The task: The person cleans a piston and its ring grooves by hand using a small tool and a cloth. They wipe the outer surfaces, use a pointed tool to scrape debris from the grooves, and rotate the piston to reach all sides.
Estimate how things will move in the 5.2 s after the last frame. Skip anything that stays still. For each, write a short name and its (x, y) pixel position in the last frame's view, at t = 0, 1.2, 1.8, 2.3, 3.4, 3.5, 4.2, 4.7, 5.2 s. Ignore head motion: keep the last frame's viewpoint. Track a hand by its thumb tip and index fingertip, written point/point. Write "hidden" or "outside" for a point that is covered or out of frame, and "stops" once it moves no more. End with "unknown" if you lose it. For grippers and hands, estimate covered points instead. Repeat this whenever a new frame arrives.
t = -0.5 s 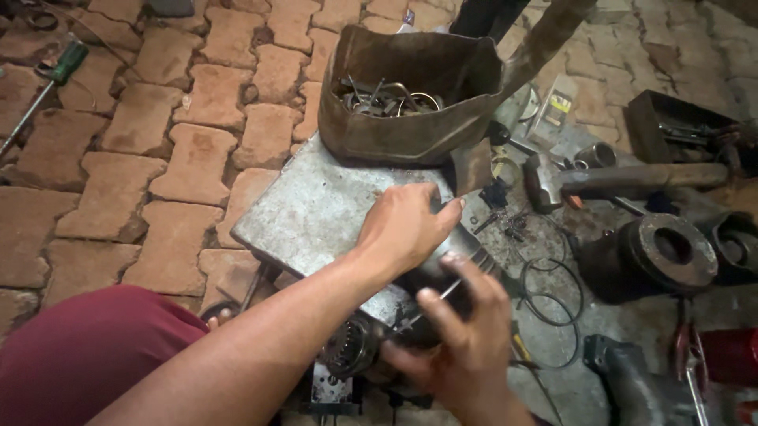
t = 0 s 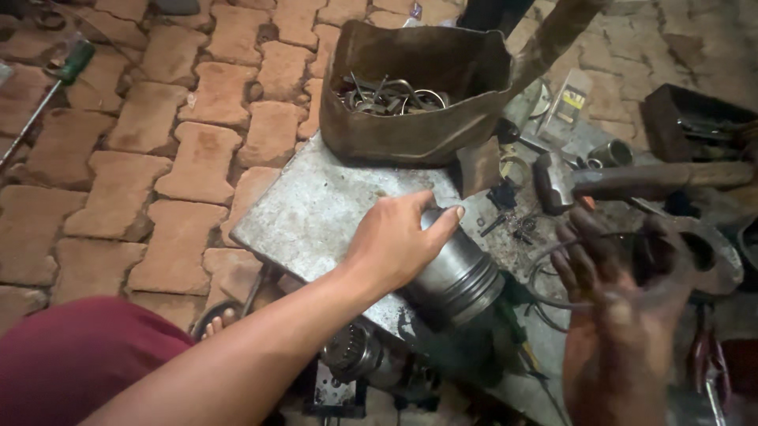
shiny grooved metal piston: (451, 272) (455, 264) (448, 268) (448, 278) (442, 278) (441, 278) (439, 290) stops
thin metal piston ring: (598, 270) (544, 293) (550, 287) stops
dark sandpaper piece: hidden hidden hidden (535, 344) (550, 293) (545, 289) (520, 261) (488, 300) (498, 280)
left hand: (459, 210)/(426, 221) (451, 230)/(419, 238) (443, 228)/(417, 247) (433, 247)/(402, 269) (431, 256)/(397, 278) (434, 254)/(403, 274) (422, 276)/(411, 278) (424, 272)/(411, 277) (421, 270)/(412, 269)
right hand: (590, 282)/(663, 217) (566, 311)/(587, 248) (534, 315)/(587, 251) (526, 395)/(542, 346) (546, 293)/(548, 286) (541, 291)/(542, 282) (517, 262)/(534, 250) (478, 315)/(480, 292) (493, 301)/(489, 271)

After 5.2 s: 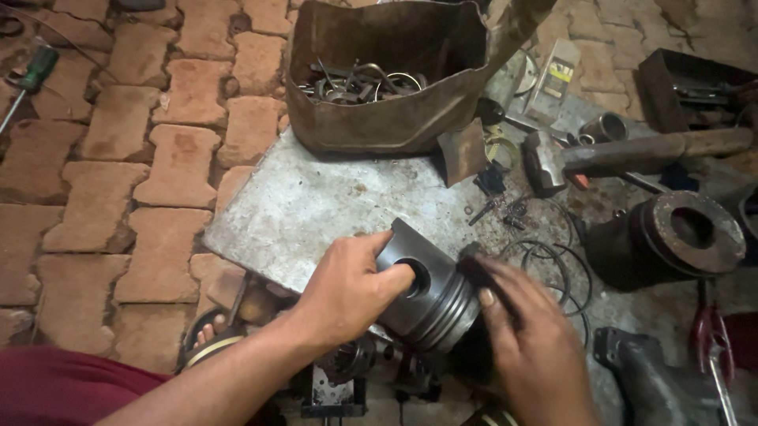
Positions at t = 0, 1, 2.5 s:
dark sandpaper piece: (486, 276) (468, 309) hidden
left hand: (402, 271)/(395, 269) (399, 283)/(397, 267) (385, 276)/(418, 243)
right hand: (480, 298)/(476, 266) (469, 335)/(463, 299) (450, 306)/(427, 255)

